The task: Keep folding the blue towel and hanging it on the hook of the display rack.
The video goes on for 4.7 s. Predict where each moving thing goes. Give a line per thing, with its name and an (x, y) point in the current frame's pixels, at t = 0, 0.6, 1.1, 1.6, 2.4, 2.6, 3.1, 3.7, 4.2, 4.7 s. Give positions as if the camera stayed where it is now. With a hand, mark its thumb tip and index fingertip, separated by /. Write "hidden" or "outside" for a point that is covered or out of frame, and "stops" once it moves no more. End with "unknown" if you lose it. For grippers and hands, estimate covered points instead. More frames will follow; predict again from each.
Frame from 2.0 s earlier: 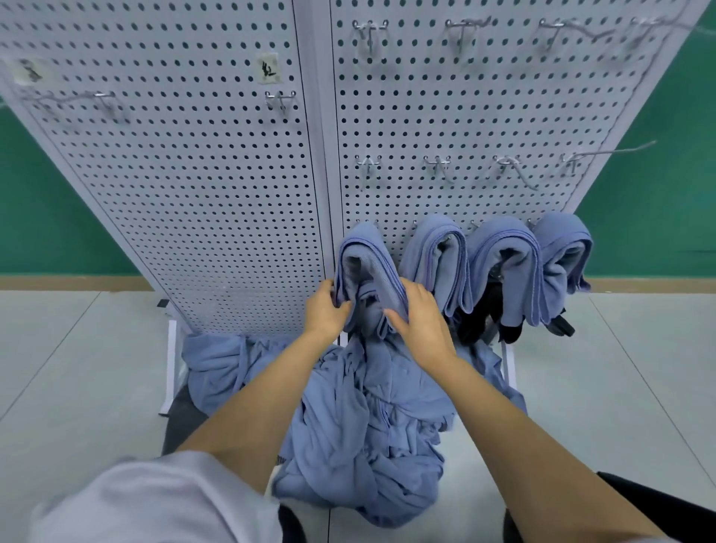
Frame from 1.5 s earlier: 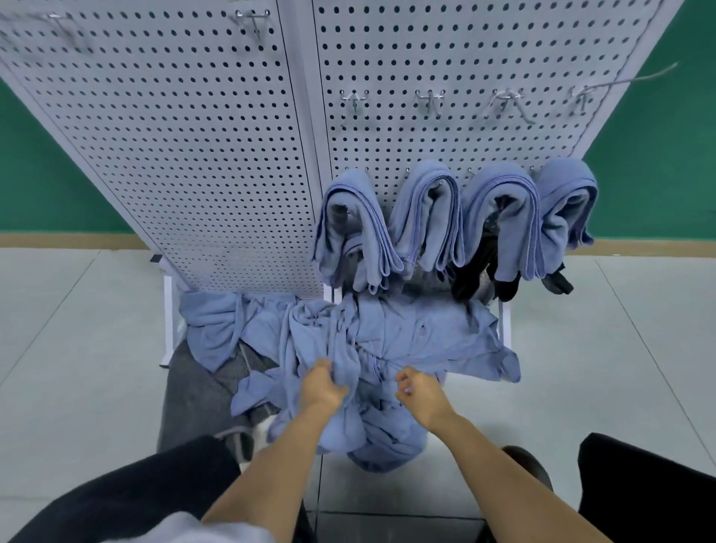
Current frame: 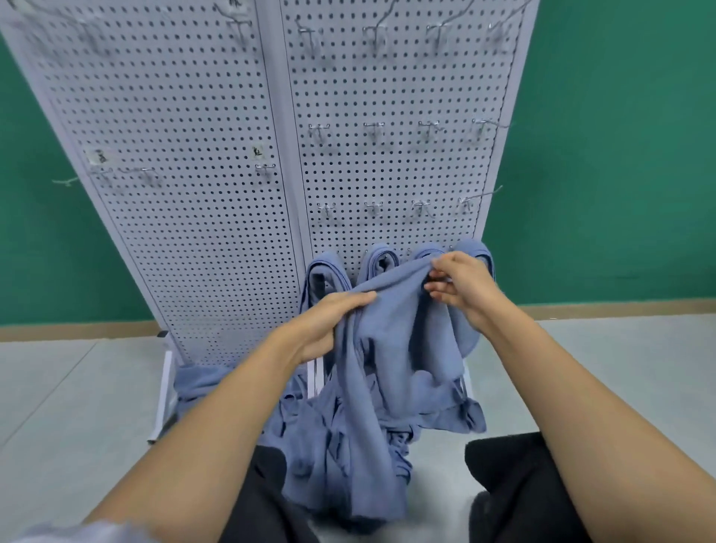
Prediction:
blue towel: (392, 358) (380, 344) (362, 340) (378, 346) (377, 349) (377, 358) (370, 357) (381, 368) (383, 343) (395, 349)
left hand: (380, 298)/(388, 301) (351, 261)/(368, 260) (340, 267)/(356, 268) (293, 280)/(300, 286) (285, 283)/(282, 270) (290, 299)/(292, 279) (278, 288)/(277, 297) (375, 274)/(378, 279) (368, 272)/(381, 268) (359, 277)/(371, 273)
right hand: (433, 262)/(435, 265) (432, 260)/(427, 270) (411, 260)/(410, 270) (466, 258)/(458, 266) (463, 287)/(461, 271) (467, 299)/(465, 284) (458, 289)/(469, 295) (385, 282)/(378, 285) (408, 305)/(423, 279) (419, 290)/(433, 273)

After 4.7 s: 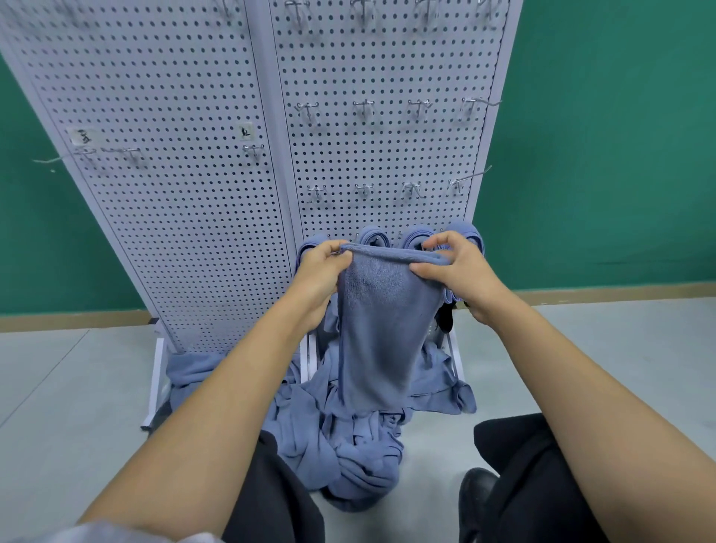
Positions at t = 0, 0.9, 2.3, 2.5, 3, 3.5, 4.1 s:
blue towel: (384, 322) (428, 299) (352, 296) (348, 264) (352, 269) (394, 257) (477, 160)
left hand: (348, 254)/(360, 250) (368, 332)/(361, 330) (255, 278)/(265, 283) (236, 268)/(249, 257) (241, 231)/(241, 263) (297, 306)/(305, 284) (498, 229)/(440, 190)
right hand: (408, 266)/(422, 250) (411, 226)/(434, 246) (438, 279)/(442, 290) (454, 261)/(443, 258) (465, 233)/(458, 252) (482, 197)/(482, 184) (520, 83)/(526, 78)

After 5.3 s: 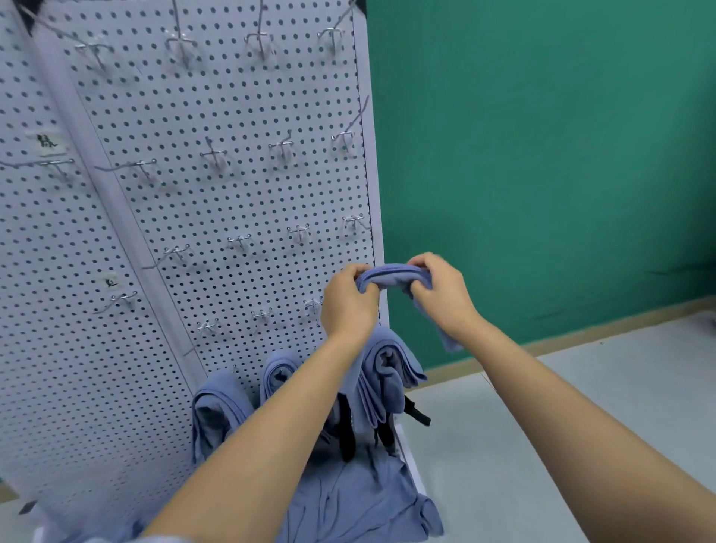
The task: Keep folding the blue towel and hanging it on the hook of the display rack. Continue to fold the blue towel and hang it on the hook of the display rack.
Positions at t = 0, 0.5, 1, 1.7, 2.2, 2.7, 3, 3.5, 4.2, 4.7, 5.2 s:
blue towel: (394, 282) (383, 295) (387, 305) stops
blue towel: hidden hidden hidden hidden (287, 531) (287, 531) (273, 520) (263, 532) outside outside outside
left hand: (368, 280)/(377, 273) (367, 295)/(367, 280) (377, 328)/(362, 306) (355, 377)/(347, 362) outside outside outside/(272, 521) (257, 538)/(260, 535) (229, 433)/(239, 437) (266, 452)/(263, 444) (228, 442)/(239, 439)
right hand: (417, 283)/(407, 269) (395, 299)/(394, 284) (414, 317)/(415, 314) (396, 385)/(402, 373) outside outside (281, 532)/(285, 526) (271, 542)/(279, 539) (256, 461)/(282, 460) (285, 405)/(284, 425) (272, 443)/(277, 456)

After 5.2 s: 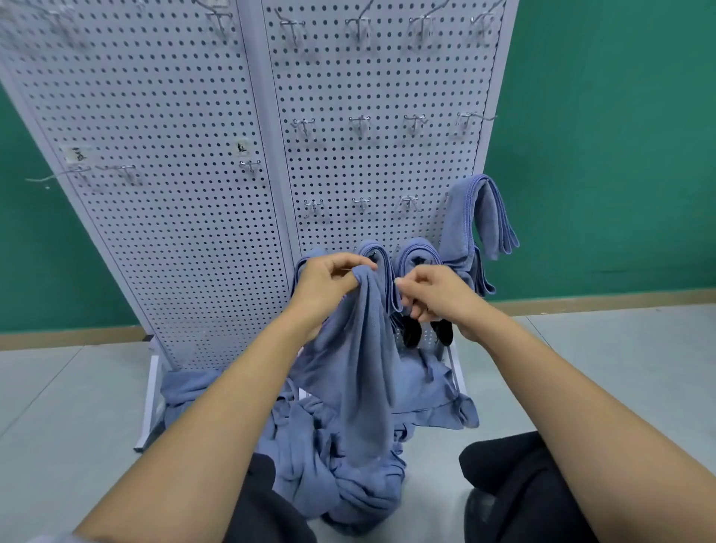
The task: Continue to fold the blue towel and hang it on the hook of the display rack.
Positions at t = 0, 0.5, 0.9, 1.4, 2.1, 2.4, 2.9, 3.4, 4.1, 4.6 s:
blue towel: (356, 358) (385, 391) (378, 371) (350, 305) (376, 329) (376, 311) (369, 335) (365, 336) (364, 348) (356, 326)
left hand: (361, 273)/(375, 268) (351, 287)/(370, 290) (401, 350)/(393, 350) (331, 235)/(340, 236) (322, 251)/(322, 261) (285, 258)/(291, 263) (273, 256)/(284, 264) (278, 265)/(279, 266) (268, 291)/(267, 271) (251, 265)/(255, 272)
right hand: (394, 282)/(398, 292) (400, 272)/(391, 273) (405, 252)/(396, 247) (407, 267)/(402, 279) (442, 243)/(425, 238) (466, 248)/(452, 239) (454, 273)/(444, 249) (456, 275)/(450, 258) (456, 284)/(456, 269) (448, 260)/(459, 271)

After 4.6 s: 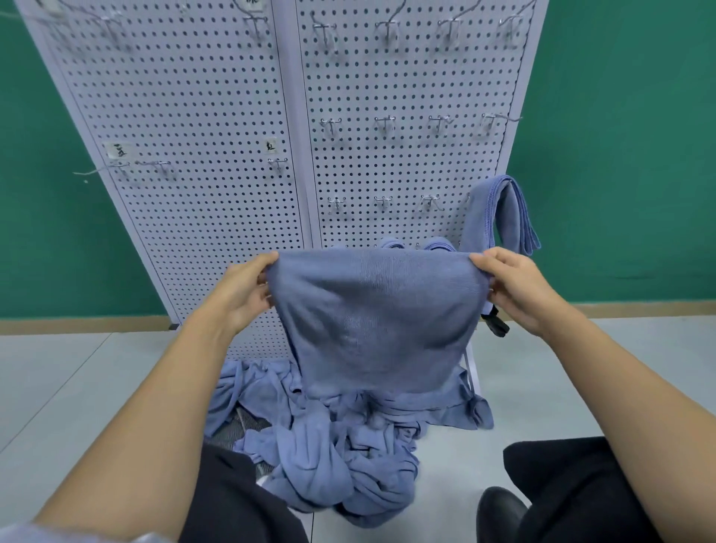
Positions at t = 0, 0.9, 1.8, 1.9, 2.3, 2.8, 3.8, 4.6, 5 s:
blue towel: (378, 319) (384, 335) (403, 323) (402, 320) (411, 325) (434, 201) (347, 239) (342, 194) (372, 194)
left hand: (279, 258)/(283, 264) (386, 261)/(383, 261) (367, 254)/(379, 252) (382, 252)/(395, 247) (376, 232)/(380, 230) (393, 285)/(407, 308) (242, 220)/(255, 231) (251, 181)/(230, 190) (281, 252)/(293, 238)
right hand: (470, 258)/(481, 269) (408, 265)/(399, 252) (433, 265)/(443, 249) (429, 267)/(439, 239) (404, 228)/(430, 236) (458, 53)/(479, 90) (447, 222)/(436, 231) (436, 179)/(446, 176) (449, 114)/(444, 93)

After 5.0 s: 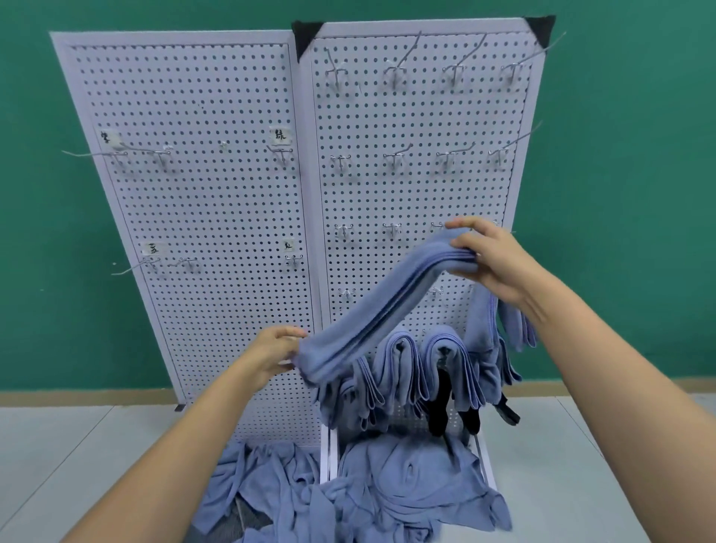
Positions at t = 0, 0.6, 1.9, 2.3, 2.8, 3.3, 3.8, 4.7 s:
blue towel: (383, 308) (406, 277) (453, 285) (444, 301) (453, 314) (450, 321) (446, 329) (446, 329)
blue towel: hidden hidden hidden hidden hidden hidden (408, 505) (395, 489)
left hand: (296, 352)/(308, 338) (412, 316)/(393, 293) (435, 278)/(439, 269) (439, 303)/(428, 288) (436, 330)/(433, 318) (439, 332)/(423, 315) (401, 386)/(398, 380) (374, 503)/(387, 490)
right hand: (450, 243)/(445, 228) (433, 225)/(435, 215) (470, 286)/(463, 271) (454, 310)/(452, 292) (473, 331)/(478, 326) (470, 338)/(477, 337) (448, 391)/(454, 374) (414, 507)/(407, 496)

